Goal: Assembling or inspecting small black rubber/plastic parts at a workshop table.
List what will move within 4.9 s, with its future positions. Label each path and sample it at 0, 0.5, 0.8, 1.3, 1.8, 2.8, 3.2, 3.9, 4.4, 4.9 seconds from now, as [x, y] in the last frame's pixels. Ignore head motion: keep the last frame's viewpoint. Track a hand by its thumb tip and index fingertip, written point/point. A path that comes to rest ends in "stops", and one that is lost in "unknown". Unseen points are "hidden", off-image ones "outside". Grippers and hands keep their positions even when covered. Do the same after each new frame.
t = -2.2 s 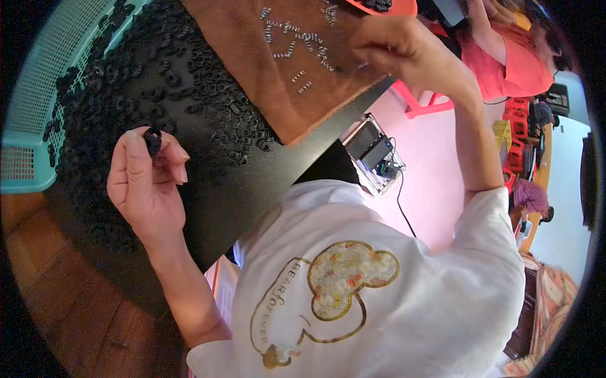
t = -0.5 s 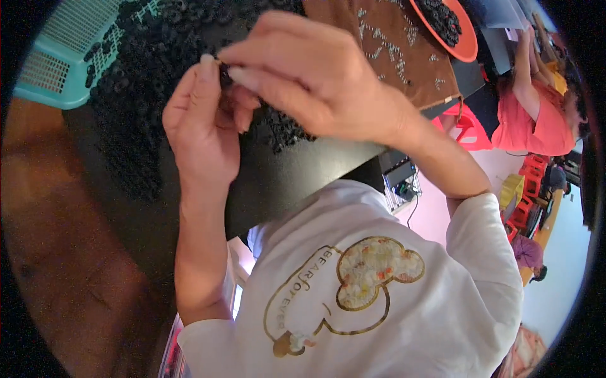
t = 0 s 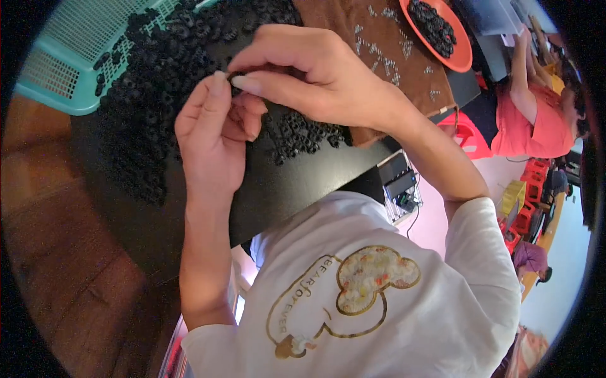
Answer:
black oval plastic housing: [234, 84] [183, 82] [184, 82] [191, 81] [199, 80] [202, 80] [199, 78] [224, 75] [223, 75] [239, 81]
left hand: [209, 79]/[239, 84] [163, 85]/[191, 89] [164, 86]/[194, 85] [169, 84]/[199, 85] [178, 81]/[208, 82] [181, 81]/[213, 85] [181, 77]/[211, 83] [200, 75]/[232, 82] [202, 70]/[235, 75] [216, 74]/[242, 87]
right hand: [254, 82]/[247, 67] [277, 32]/[267, 26] [260, 27]/[248, 23] [281, 17]/[278, 12] [254, 12]/[250, 10] [256, 25]/[252, 22] [248, 40]/[253, 28] [266, 64]/[267, 66] [285, 63]/[283, 71] [274, 70]/[268, 75]

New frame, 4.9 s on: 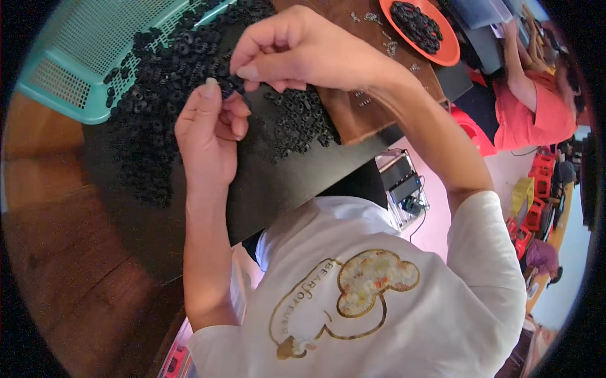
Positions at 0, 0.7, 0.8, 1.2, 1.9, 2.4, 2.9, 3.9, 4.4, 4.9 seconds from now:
black oval plastic housing: [226, 89] [227, 88] [230, 89] [232, 95] [237, 90] [252, 97] [250, 95] [251, 97] [364, 18] [419, 21]
left hand: [206, 84]/[229, 94] [213, 84]/[233, 95] [215, 87]/[232, 94] [220, 93]/[232, 95] [225, 88]/[242, 99] [244, 94]/[260, 108] [238, 94]/[256, 103] [238, 95]/[255, 102] [221, 91]/[246, 96] [193, 90]/[220, 92]
right hand: [250, 75]/[247, 81] [240, 77]/[245, 80] [243, 80]/[245, 82] [242, 88]/[242, 86] [250, 83]/[236, 77] [251, 88]/[248, 89] [252, 117]/[271, 86] [251, 110]/[268, 90] [361, 35]/[372, 22] [419, 17]/[418, 11]

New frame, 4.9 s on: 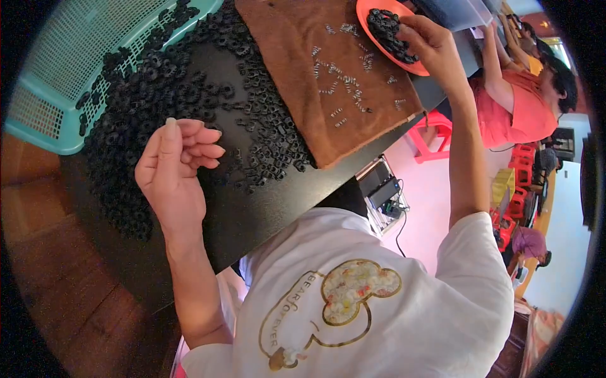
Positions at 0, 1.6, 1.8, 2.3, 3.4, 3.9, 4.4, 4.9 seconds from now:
black oval plastic housing: hidden [190, 122] [182, 125] [195, 133] [191, 131] [210, 132] [195, 130] [173, 128]
small metal coil spring: hidden hidden hidden hidden [396, 82] [217, 122] hidden hidden
left hand: [166, 127]/[195, 125] [168, 124]/[197, 121] [162, 125]/[192, 128] [178, 132]/[204, 133] [172, 126]/[199, 130] [191, 130]/[211, 129] [179, 127]/[201, 128] [153, 127]/[176, 127]
right hand: [403, 31]/[401, 23] [208, 126]/[193, 115] [257, 92]/[246, 74] [401, 84]/[399, 79] [415, 99]/[408, 83] [226, 114]/[228, 111] [222, 138]/[207, 125] [256, 98]/[252, 89]

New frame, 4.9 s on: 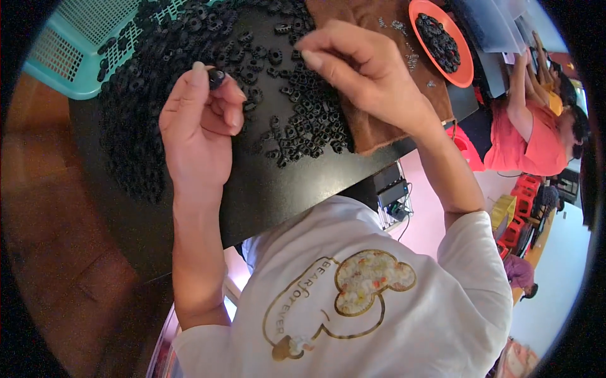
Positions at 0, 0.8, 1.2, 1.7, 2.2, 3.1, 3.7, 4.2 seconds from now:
black oval plastic housing: [216, 77] [221, 77] [226, 76] [238, 80] [234, 79] [256, 82] [267, 87] [272, 91]
small black plastic insert: hidden hidden [273, 85] [252, 69] [243, 73] [264, 75] [273, 74] hidden
left hand: [193, 72]/[219, 77] [198, 69]/[229, 82] [202, 68]/[232, 83] [215, 69]/[244, 81] [212, 70]/[238, 77] [235, 72]/[257, 98] [255, 85]/[272, 96] [260, 88]/[272, 99]
right hand: [315, 66]/[310, 56] [289, 97]/[282, 85] [284, 93]/[283, 82] [270, 69]/[263, 70] [256, 74]/[247, 73] [276, 78]/[278, 80] [287, 72]/[286, 75] [286, 84]/[290, 87]

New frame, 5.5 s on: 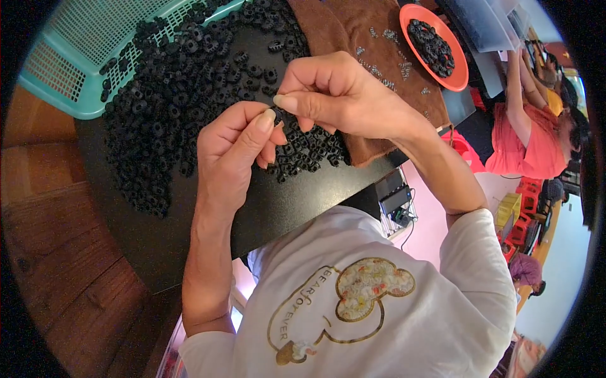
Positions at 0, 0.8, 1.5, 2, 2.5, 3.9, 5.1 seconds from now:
right hand: [283, 106]/[295, 117] [285, 102]/[299, 117] [289, 105]/[296, 120] [297, 113]/[289, 112] [305, 108]/[302, 107] [294, 110]/[301, 118] [301, 103]/[304, 107]

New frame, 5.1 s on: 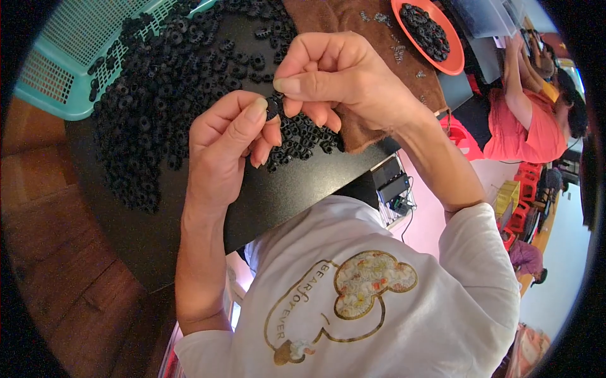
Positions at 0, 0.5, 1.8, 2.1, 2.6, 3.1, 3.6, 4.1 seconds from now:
left hand: [257, 103]/[274, 117] [259, 102]/[276, 117] [258, 103]/[273, 111] [255, 103]/[270, 109] [269, 106]/[281, 113] [258, 102]/[276, 111] [263, 105]/[280, 110] [267, 109]/[282, 114]
right hand: [287, 86]/[291, 91] [291, 87]/[292, 91] [279, 96]/[285, 103] [275, 96]/[279, 100] [287, 93]/[289, 95] [279, 95]/[284, 97] [287, 98]/[291, 98] [302, 99]/[295, 99]

